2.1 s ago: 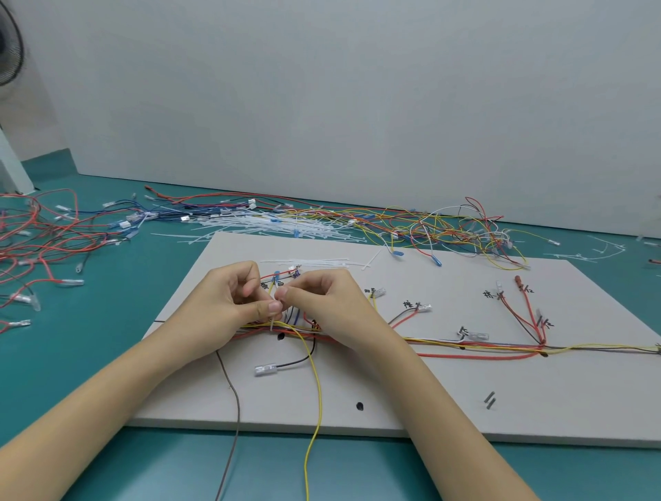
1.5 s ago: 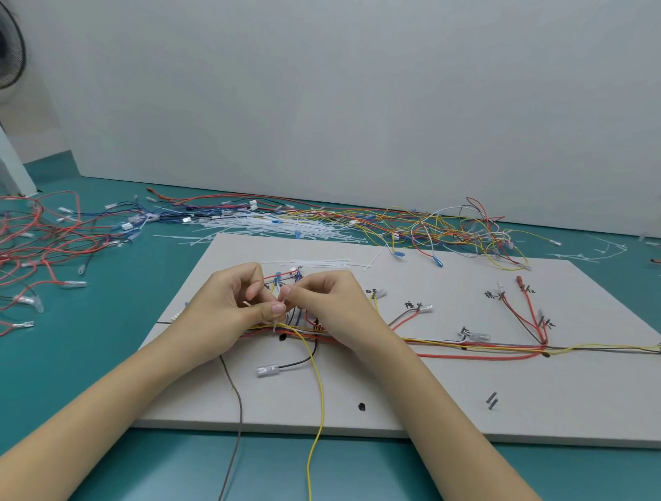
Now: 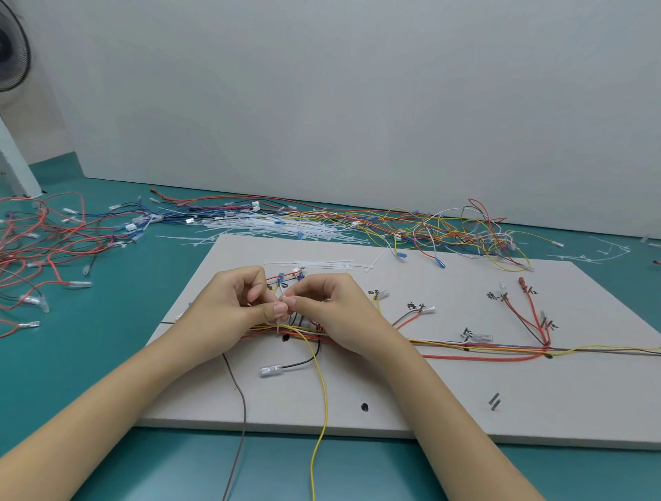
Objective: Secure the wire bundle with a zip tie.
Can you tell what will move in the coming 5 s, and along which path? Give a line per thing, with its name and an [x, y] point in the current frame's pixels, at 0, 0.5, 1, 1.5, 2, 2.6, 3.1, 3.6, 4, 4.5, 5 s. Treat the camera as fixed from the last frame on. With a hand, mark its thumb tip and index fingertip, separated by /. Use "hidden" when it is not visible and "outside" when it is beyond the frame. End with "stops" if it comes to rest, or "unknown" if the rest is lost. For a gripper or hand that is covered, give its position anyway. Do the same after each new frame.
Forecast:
left hand: [280, 305]/[248, 299] [281, 307]/[247, 300] [293, 310]/[278, 302] [286, 312]/[292, 303] [286, 318]/[286, 320] [282, 331]/[282, 328] [279, 329]/[280, 331] [286, 331]/[282, 327] [285, 328]/[285, 324] [270, 323]/[290, 311] [268, 323]/[290, 317]
right hand: [287, 298]/[283, 302] [285, 292]/[283, 302] [288, 296]/[285, 305] [284, 292]/[284, 302] [282, 292]/[285, 302] [275, 293]/[286, 299] [272, 302]/[282, 307] [305, 270]/[303, 284] [362, 264]/[357, 259] [391, 275]/[380, 274] [400, 267]/[388, 253]

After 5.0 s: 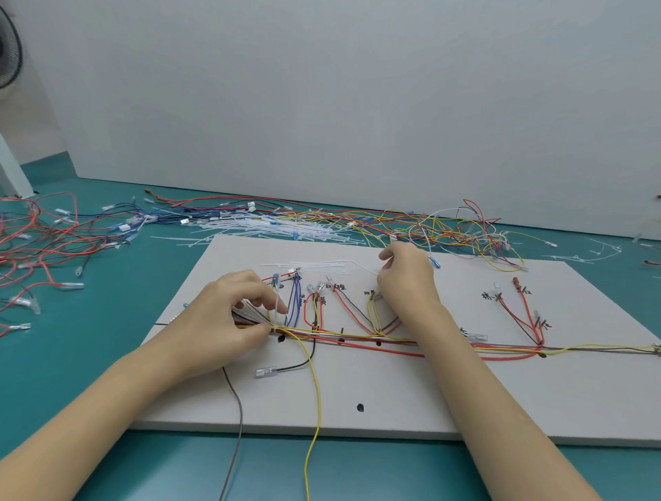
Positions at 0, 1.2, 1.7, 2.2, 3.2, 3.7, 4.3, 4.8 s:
white zip tie: [377, 269] [334, 290] [327, 283] [301, 291] [336, 320] stops
left hand: [263, 324]/[285, 318] [321, 282]/[322, 282] [315, 280]/[316, 288] [312, 276]/[315, 294] [314, 321]/[317, 312] [310, 308]/[324, 311] [314, 328]/[316, 329] [320, 327]/[310, 331]
right hand: [396, 268]/[384, 254] [344, 298]/[343, 304] [355, 281]/[350, 273] [363, 269]/[362, 272] [373, 302]/[372, 314] [360, 308]/[361, 320] stops

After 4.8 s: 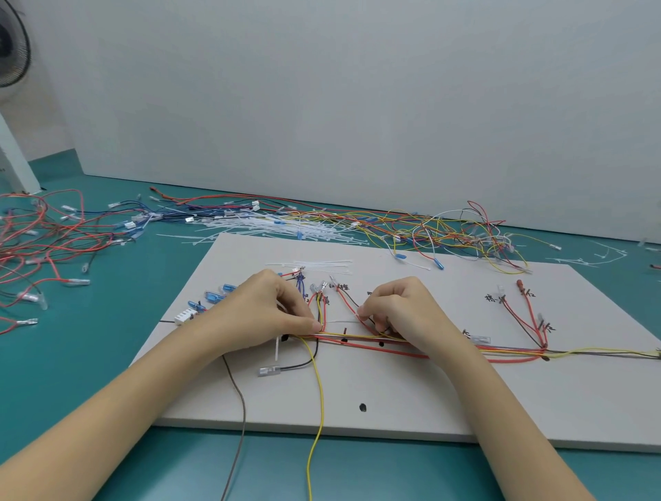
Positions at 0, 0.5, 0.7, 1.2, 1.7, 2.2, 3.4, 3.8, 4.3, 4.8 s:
left hand: [323, 327]/[313, 330] [301, 311]/[307, 311] [307, 316]/[312, 309] [306, 314]/[308, 315] [310, 310]/[305, 310] [307, 302]/[305, 306] [307, 312]/[296, 317] [304, 307]/[301, 315] [312, 310]/[307, 308] [305, 305]/[292, 312]

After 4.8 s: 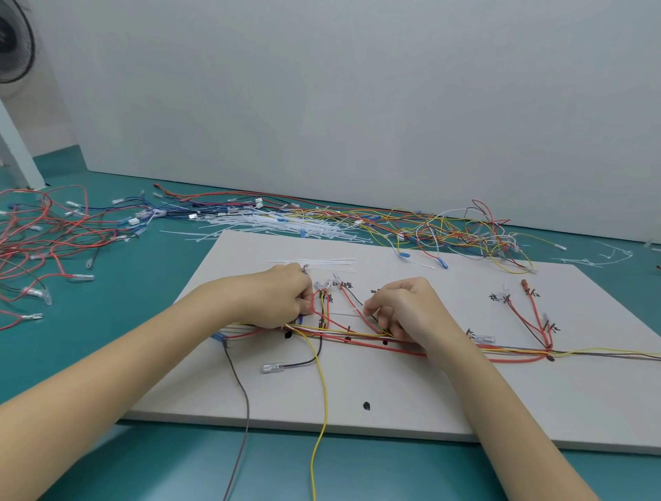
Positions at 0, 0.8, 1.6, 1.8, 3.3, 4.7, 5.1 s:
white zip tie: [343, 314] [343, 315] [338, 318] [339, 317] [326, 296] [316, 312] [318, 306]
left hand: [309, 303]/[296, 309] [311, 295]/[305, 303] [306, 307]/[325, 318] [305, 311]/[324, 319] [313, 287]/[322, 290] [317, 308]/[316, 304] [314, 308]/[314, 305]
right hand: [369, 302]/[366, 315] [364, 303]/[361, 318] [358, 306]/[351, 317] [359, 305]/[352, 316] [333, 297]/[333, 300] [322, 323]/[313, 324] [318, 320]/[305, 325]

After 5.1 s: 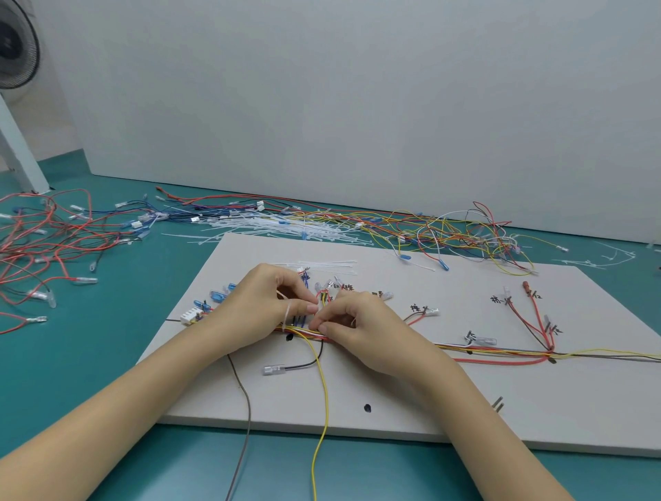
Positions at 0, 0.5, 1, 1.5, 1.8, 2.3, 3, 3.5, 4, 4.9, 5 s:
left hand: [316, 310]/[316, 307] [322, 312]/[327, 307] [323, 320]/[330, 312] [317, 316]/[328, 294] [321, 315]/[316, 302] [323, 313]/[322, 304] [326, 313]/[325, 306] [326, 314]/[326, 307] [324, 315]/[319, 306] stops
right hand: [320, 322]/[306, 328] [348, 335]/[317, 322] [346, 317]/[334, 306] [339, 297]/[343, 276] [333, 295]/[341, 289] [338, 297]/[329, 291] [330, 304]/[324, 299] [331, 303]/[325, 300] [327, 299]/[322, 301] [326, 302]/[321, 294] [326, 301]/[320, 293]

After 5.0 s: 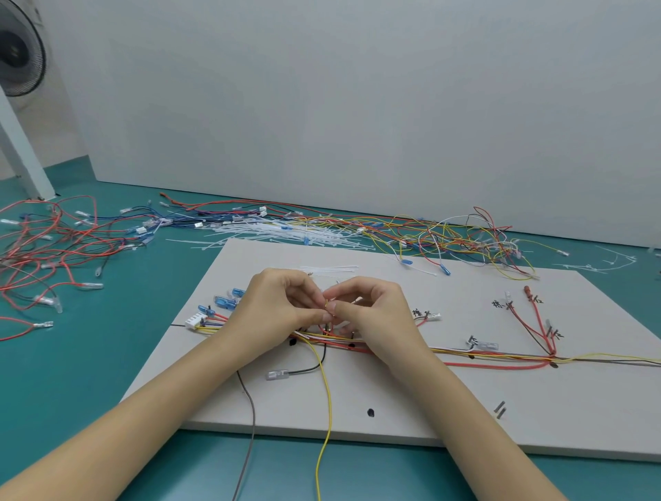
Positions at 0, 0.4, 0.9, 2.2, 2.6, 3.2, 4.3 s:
white zip tie: [328, 311] [330, 306] [334, 300] [328, 305] [333, 302] [341, 293] [333, 313]
left hand: [329, 320]/[324, 308] [331, 317]/[334, 307] [329, 315]/[327, 313] [330, 308]/[321, 323] [323, 310]/[310, 318] [327, 309]/[317, 303] [229, 362]/[282, 339]
right hand: [329, 306]/[322, 298] [335, 307]/[327, 297] [343, 294]/[332, 287] [330, 294]/[337, 316] [334, 288]/[338, 311] [345, 280]/[348, 298] [359, 272]/[348, 292]

